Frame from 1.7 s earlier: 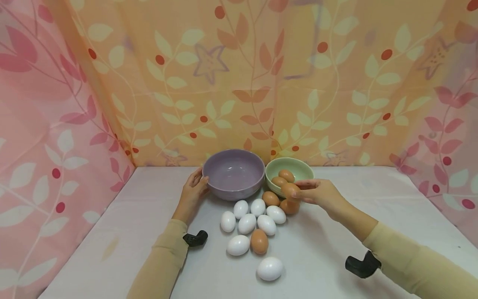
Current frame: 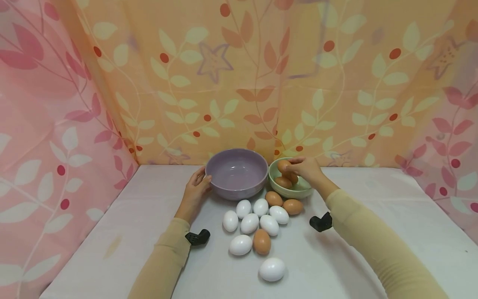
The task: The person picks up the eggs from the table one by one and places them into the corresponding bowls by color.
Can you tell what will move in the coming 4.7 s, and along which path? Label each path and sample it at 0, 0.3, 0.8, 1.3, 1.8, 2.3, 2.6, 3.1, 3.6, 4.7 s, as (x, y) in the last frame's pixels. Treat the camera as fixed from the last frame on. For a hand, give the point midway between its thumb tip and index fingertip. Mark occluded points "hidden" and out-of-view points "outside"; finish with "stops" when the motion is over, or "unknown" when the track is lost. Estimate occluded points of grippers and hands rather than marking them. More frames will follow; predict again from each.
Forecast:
brown egg: (285, 166) (283, 167) (281, 169) (280, 173) (279, 176) stops
right hand: (285, 163) (284, 164) (283, 167) (279, 172) (278, 176) (279, 176) (280, 175) (285, 176) (290, 200) (279, 252)

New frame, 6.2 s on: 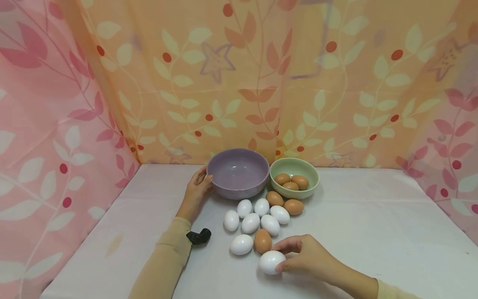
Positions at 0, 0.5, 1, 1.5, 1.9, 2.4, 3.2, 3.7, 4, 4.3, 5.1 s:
white egg: (273, 262) (262, 225) (255, 193) (245, 179) (239, 176) (239, 176) (239, 182) (240, 184) (239, 184) (237, 185) (240, 179)
right hand: (273, 260) (263, 223) (255, 192) (245, 178) (239, 176) (238, 176) (238, 184) (239, 186) (239, 186) (239, 183) (255, 193)

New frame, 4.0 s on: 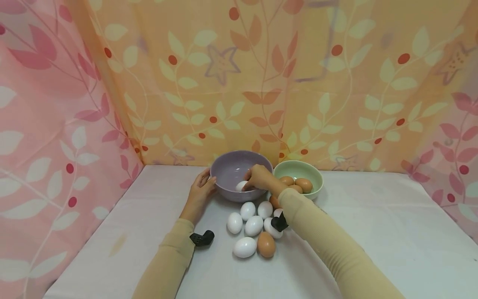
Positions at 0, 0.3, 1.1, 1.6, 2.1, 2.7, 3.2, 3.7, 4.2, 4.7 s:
right hand: (242, 188) (242, 185) (259, 195) (268, 216) (269, 231) (267, 239) (265, 244) (265, 249) (265, 249) (270, 238)

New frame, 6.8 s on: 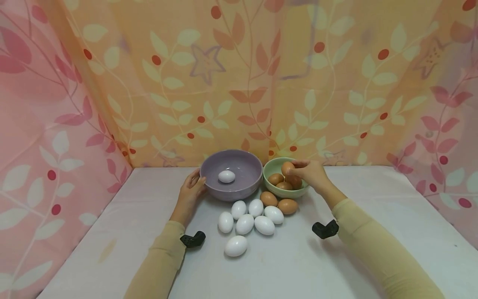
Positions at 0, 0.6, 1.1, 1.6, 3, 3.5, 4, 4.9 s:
right hand: (289, 166) (287, 164) (285, 166) (285, 169) (289, 170) (294, 185) (296, 199) (297, 204)

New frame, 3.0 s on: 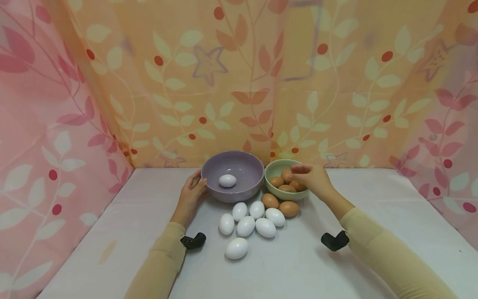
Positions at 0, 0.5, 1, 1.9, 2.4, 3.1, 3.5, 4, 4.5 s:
right hand: (291, 172) (296, 187) (297, 201) (299, 207) (299, 208) (295, 209) (295, 211) (289, 212) (291, 207)

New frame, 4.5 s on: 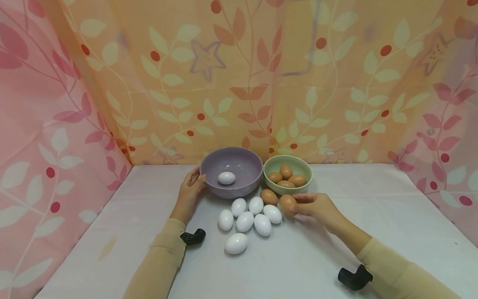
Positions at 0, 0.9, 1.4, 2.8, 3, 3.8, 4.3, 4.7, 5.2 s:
brown egg: (288, 205) (282, 170) (278, 167) (274, 169) stops
right hand: (290, 203) (284, 168) (280, 165) (279, 168) (280, 173) (281, 200) (278, 209) (276, 212) (273, 214)

